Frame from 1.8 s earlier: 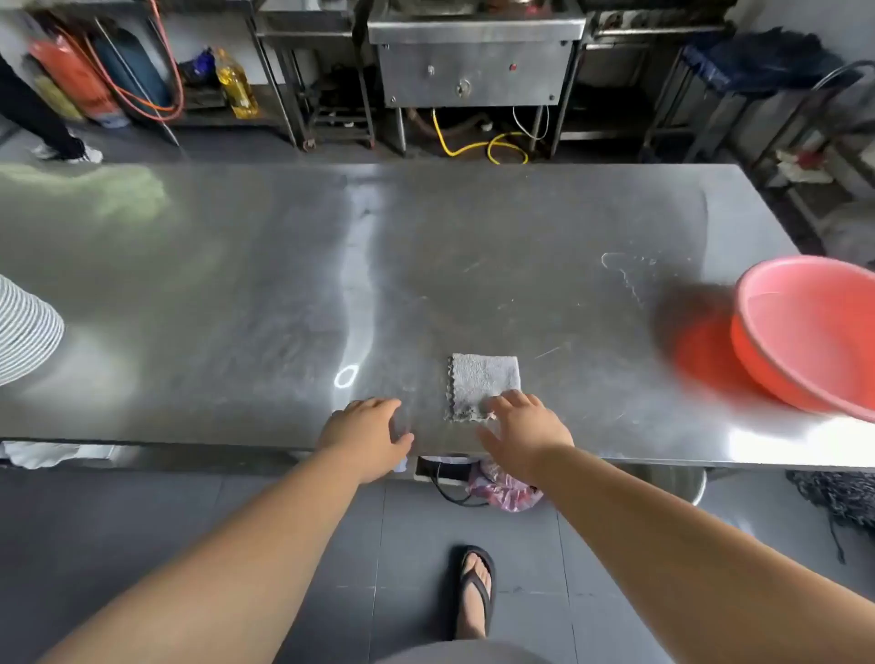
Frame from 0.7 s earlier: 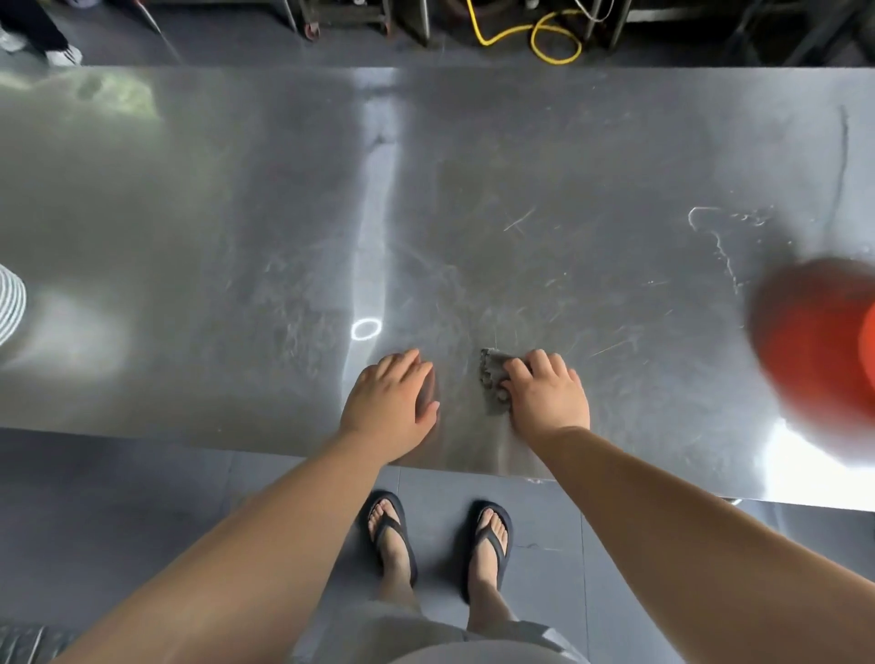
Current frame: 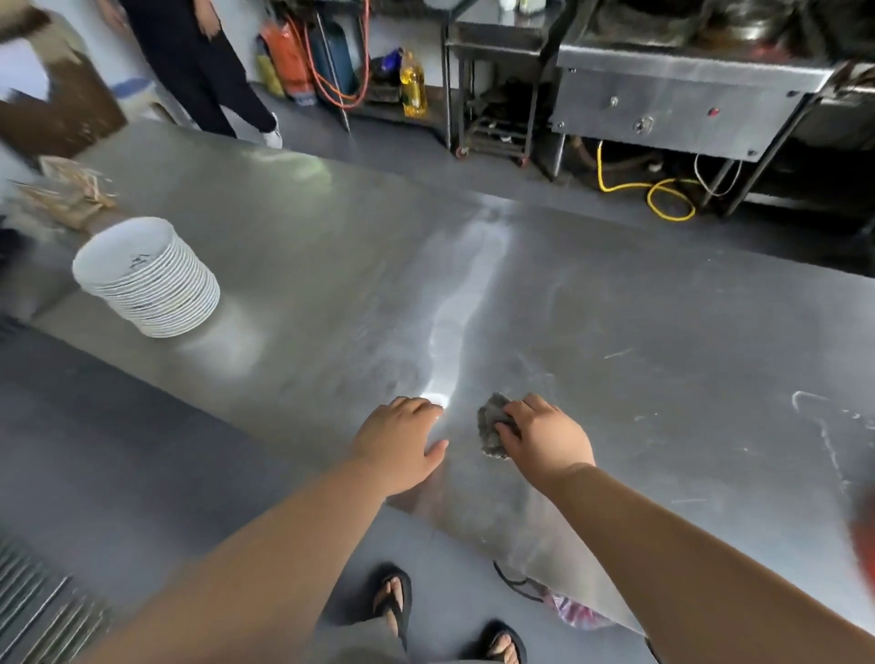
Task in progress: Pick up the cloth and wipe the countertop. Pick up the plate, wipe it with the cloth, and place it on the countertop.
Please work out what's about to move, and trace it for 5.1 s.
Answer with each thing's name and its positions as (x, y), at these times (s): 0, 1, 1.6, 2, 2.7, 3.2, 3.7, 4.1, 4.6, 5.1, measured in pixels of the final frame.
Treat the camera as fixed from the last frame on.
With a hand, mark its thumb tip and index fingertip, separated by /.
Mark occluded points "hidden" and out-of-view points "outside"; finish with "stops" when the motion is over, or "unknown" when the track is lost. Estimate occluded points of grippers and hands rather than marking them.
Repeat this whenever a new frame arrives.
gray cleaning cloth: (495, 424) (155, 390) (177, 338) (186, 302) (132, 258) (125, 256) (112, 243) (52, 209) (29, 193) (14, 201)
white plate with calligraphy: (123, 252) (123, 252) (123, 252) (123, 252) (123, 252) (130, 252) (108, 232) (81, 209) stops
left hand: (441, 437)/(440, 407) (94, 413)/(97, 387) (103, 372)/(107, 357) (83, 314)/(85, 298) (70, 239)/(84, 238) (106, 243)/(93, 248) (78, 236)/(93, 222) (38, 222)/(66, 201) (33, 220)/(66, 194) (37, 218)/(72, 202)
right hand: (501, 423)/(506, 418) (161, 384)/(178, 384) (184, 335)/(199, 338) (199, 310)/(203, 309) (145, 266)/(157, 263) (140, 269)/(145, 262) (128, 255)/(133, 250) (50, 221)/(85, 222) outside/(70, 196) outside/(43, 209)

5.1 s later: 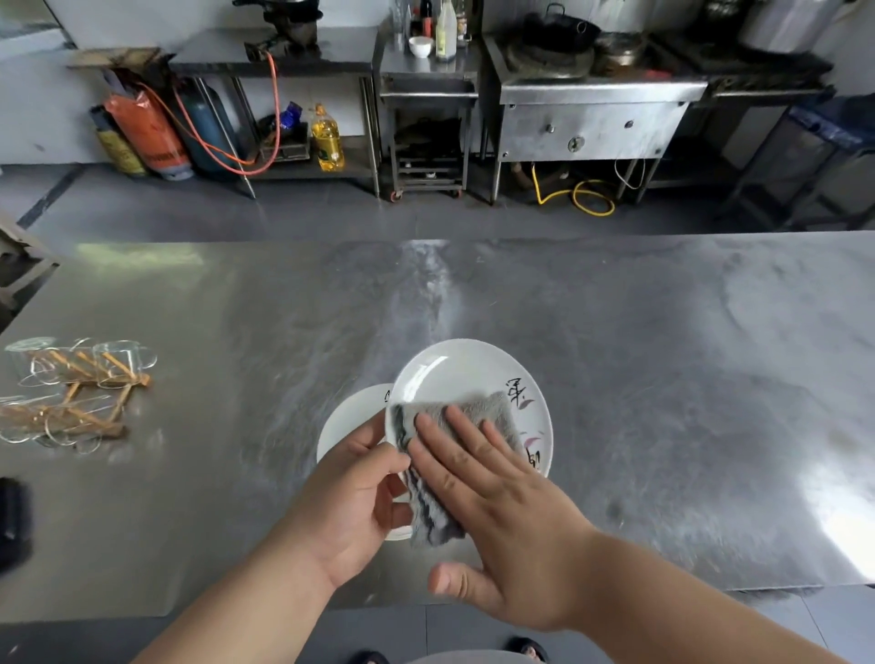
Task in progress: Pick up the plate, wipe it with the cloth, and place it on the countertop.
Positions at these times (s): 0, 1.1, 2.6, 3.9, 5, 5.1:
gray cleaning cloth: (444, 452) (473, 447) (529, 382) (562, 346) (582, 378) (566, 401)
white plate with calligraphy: (472, 423) (466, 390) (499, 408) (498, 353) (499, 377) (503, 376)
left hand: (415, 460)/(441, 413) (417, 441)/(434, 387) (439, 453)/(457, 403) (454, 409)/(460, 341) (471, 429)/(482, 371) (472, 424)/(490, 374)
right hand: (427, 567)/(419, 442) (455, 562)/(462, 451) (515, 460)/(529, 355) (536, 411)/(557, 313) (575, 428)/(573, 345) (550, 456)/(559, 371)

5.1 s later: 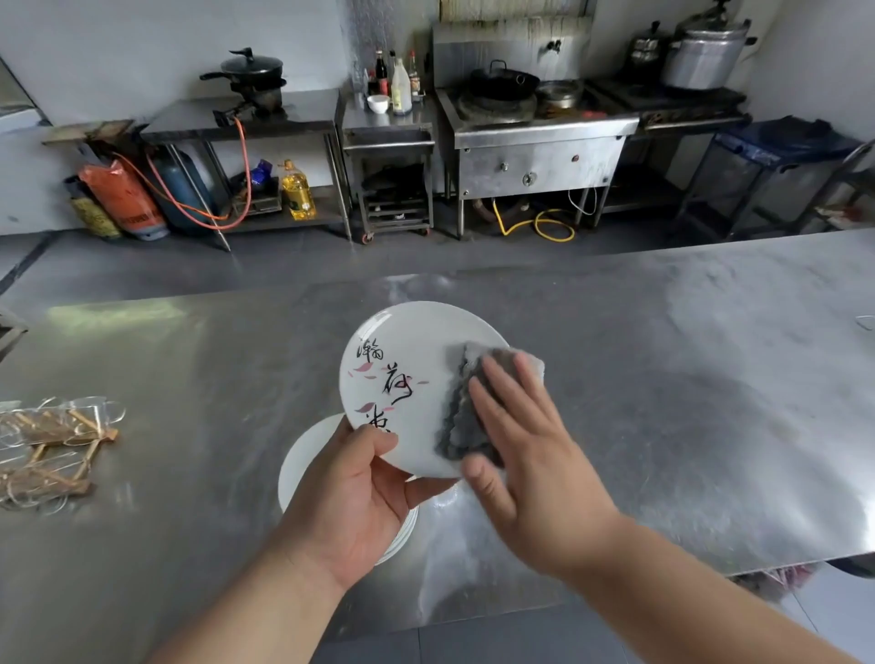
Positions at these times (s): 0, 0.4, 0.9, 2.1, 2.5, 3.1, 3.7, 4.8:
gray cleaning cloth: (476, 404) (523, 383) (540, 412) (474, 437) (486, 439) (459, 411) (474, 380) (496, 377)
white plate with calligraphy: (428, 389) (457, 411) (474, 425) (471, 400) (455, 405) (477, 446) (464, 429) (474, 442)
left hand: (398, 433)/(418, 388) (414, 451)/(440, 405) (370, 392)/(434, 483) (427, 407)/(439, 363) (421, 412)/(438, 365) (443, 436)/(457, 376) (428, 416)/(449, 359) (461, 433)/(479, 387)
right hand: (456, 450)/(476, 379) (525, 379)/(529, 345) (549, 386)/(541, 389) (432, 533)/(434, 396) (443, 534)/(450, 401) (436, 454)/(435, 350) (462, 392)/(451, 307) (482, 348)/(467, 314)

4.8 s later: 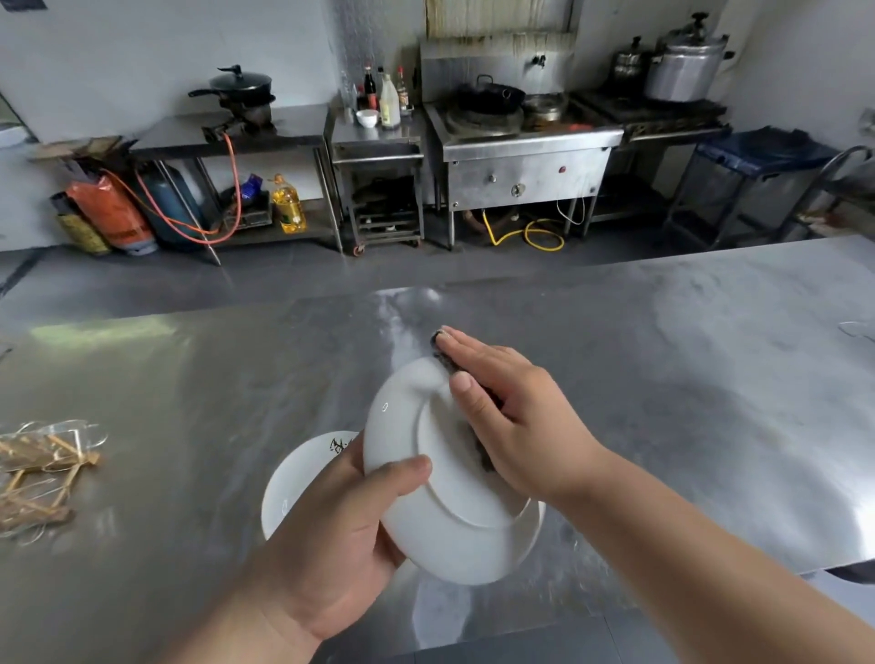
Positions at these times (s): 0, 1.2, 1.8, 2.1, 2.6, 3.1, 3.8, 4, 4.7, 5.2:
gray cleaning cloth: (476, 400) (480, 381) (483, 411) (492, 373) (613, 529) (655, 515) (607, 486) (599, 477) (398, 477) (400, 491)
white plate with calligraphy: (451, 470) (420, 385) (436, 367) (454, 385) (497, 459) (576, 479) (552, 493) (552, 490) (543, 496) (543, 496)
white plate with calligraphy: (304, 479) (304, 479) (304, 479) (304, 479) (304, 479) (304, 479) (304, 479) (304, 479) (337, 497) (341, 497)
left hand: (437, 462)/(457, 412) (377, 389)/(414, 367) (409, 375)/(443, 366) (428, 392)/(452, 360) (451, 450)/(465, 436) (494, 432)/(513, 467) (496, 491)/(494, 477) (491, 471)/(482, 457) (287, 478)/(287, 473) (275, 502)/(250, 519)
right hand: (460, 371)/(446, 335) (470, 391)/(486, 329) (397, 476)/(440, 382) (492, 372)/(482, 330) (555, 451)/(588, 490) (623, 442)/(612, 469) (596, 488)/(602, 487) (582, 471)/(585, 471) (379, 472)/(385, 468) (388, 485)/(386, 470)

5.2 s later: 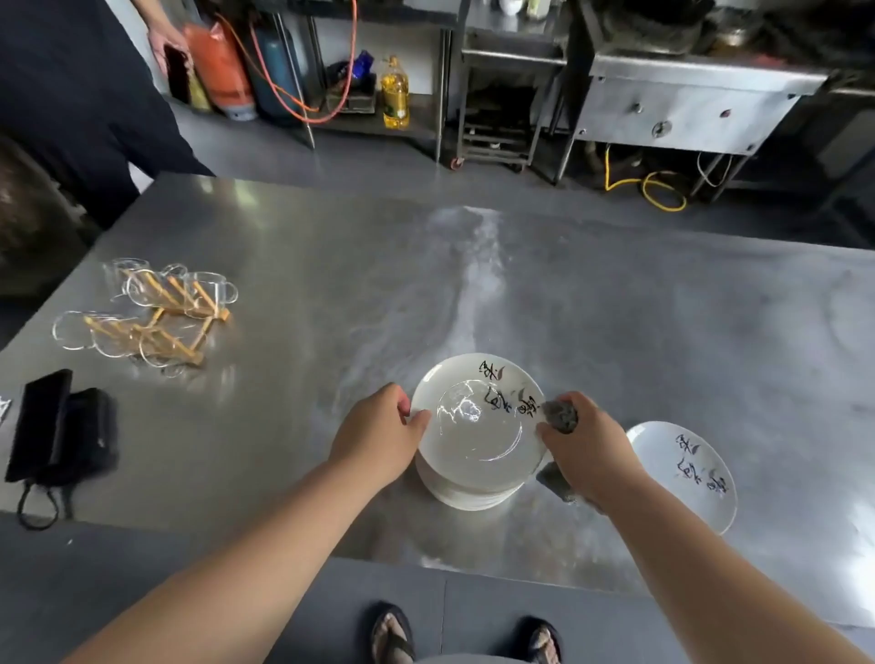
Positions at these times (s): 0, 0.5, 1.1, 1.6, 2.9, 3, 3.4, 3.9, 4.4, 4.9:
gray cleaning cloth: (558, 435) (603, 440) (724, 390) (783, 370) (830, 329) (823, 397) (841, 343) (840, 372) (848, 334) (796, 360)
white plate with calligraphy: (479, 420) (508, 372) (634, 349) (692, 341) (699, 357) (694, 345) (696, 343) (700, 340) (752, 393) (738, 392)
left hand: (424, 409)/(400, 419) (446, 380)/(446, 342) (595, 387)/(611, 332) (695, 392)/(679, 320) (708, 416)/(694, 336) (682, 399)/(687, 323) (686, 402)/(707, 326) (694, 399)/(707, 327) (727, 439)/(756, 369) (712, 445)/(735, 378)
right hand: (544, 426)/(546, 410) (597, 400)/(598, 388) (628, 520)/(625, 387) (725, 537)/(688, 361) (792, 420)/(783, 285) (760, 517)/(720, 357) (819, 424)/(817, 290) (804, 463)/(800, 321) (807, 454)/(765, 293) (766, 483)/(734, 327)

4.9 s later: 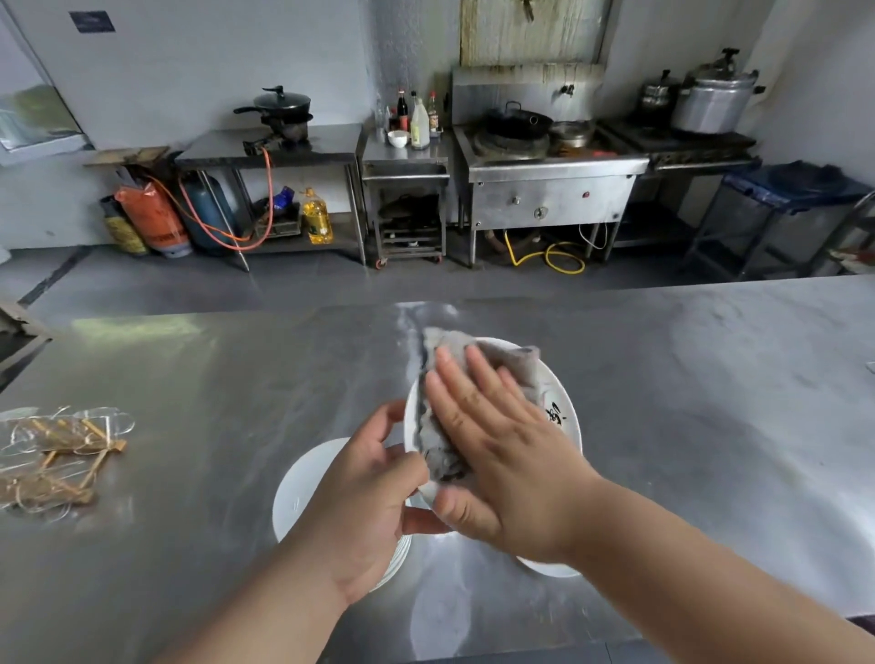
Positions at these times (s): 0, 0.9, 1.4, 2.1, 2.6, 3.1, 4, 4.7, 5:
gray cleaning cloth: (458, 397) (485, 428) (517, 367) (480, 417) (504, 398) (493, 429) (573, 455) (532, 396) (461, 389)
white plate with calligraphy: (492, 427) (462, 370) (466, 387) (456, 354) (448, 369) (455, 369) (484, 429) (442, 391) (457, 391)
left hand: (427, 474)/(442, 418) (415, 437)/(412, 377) (397, 415)/(424, 363) (424, 423)/(423, 353) (418, 414)/(441, 370) (442, 427)/(455, 384) (410, 398)/(427, 430) (397, 383)/(405, 357) (415, 390)/(431, 358)
right hand: (428, 494)/(433, 380) (456, 498)/(487, 401) (501, 431)/(497, 329) (448, 475)/(482, 383) (480, 461)/(498, 374) (460, 492)/(481, 403) (567, 403)/(567, 421) (550, 403)/(531, 353) (430, 477)/(438, 365)

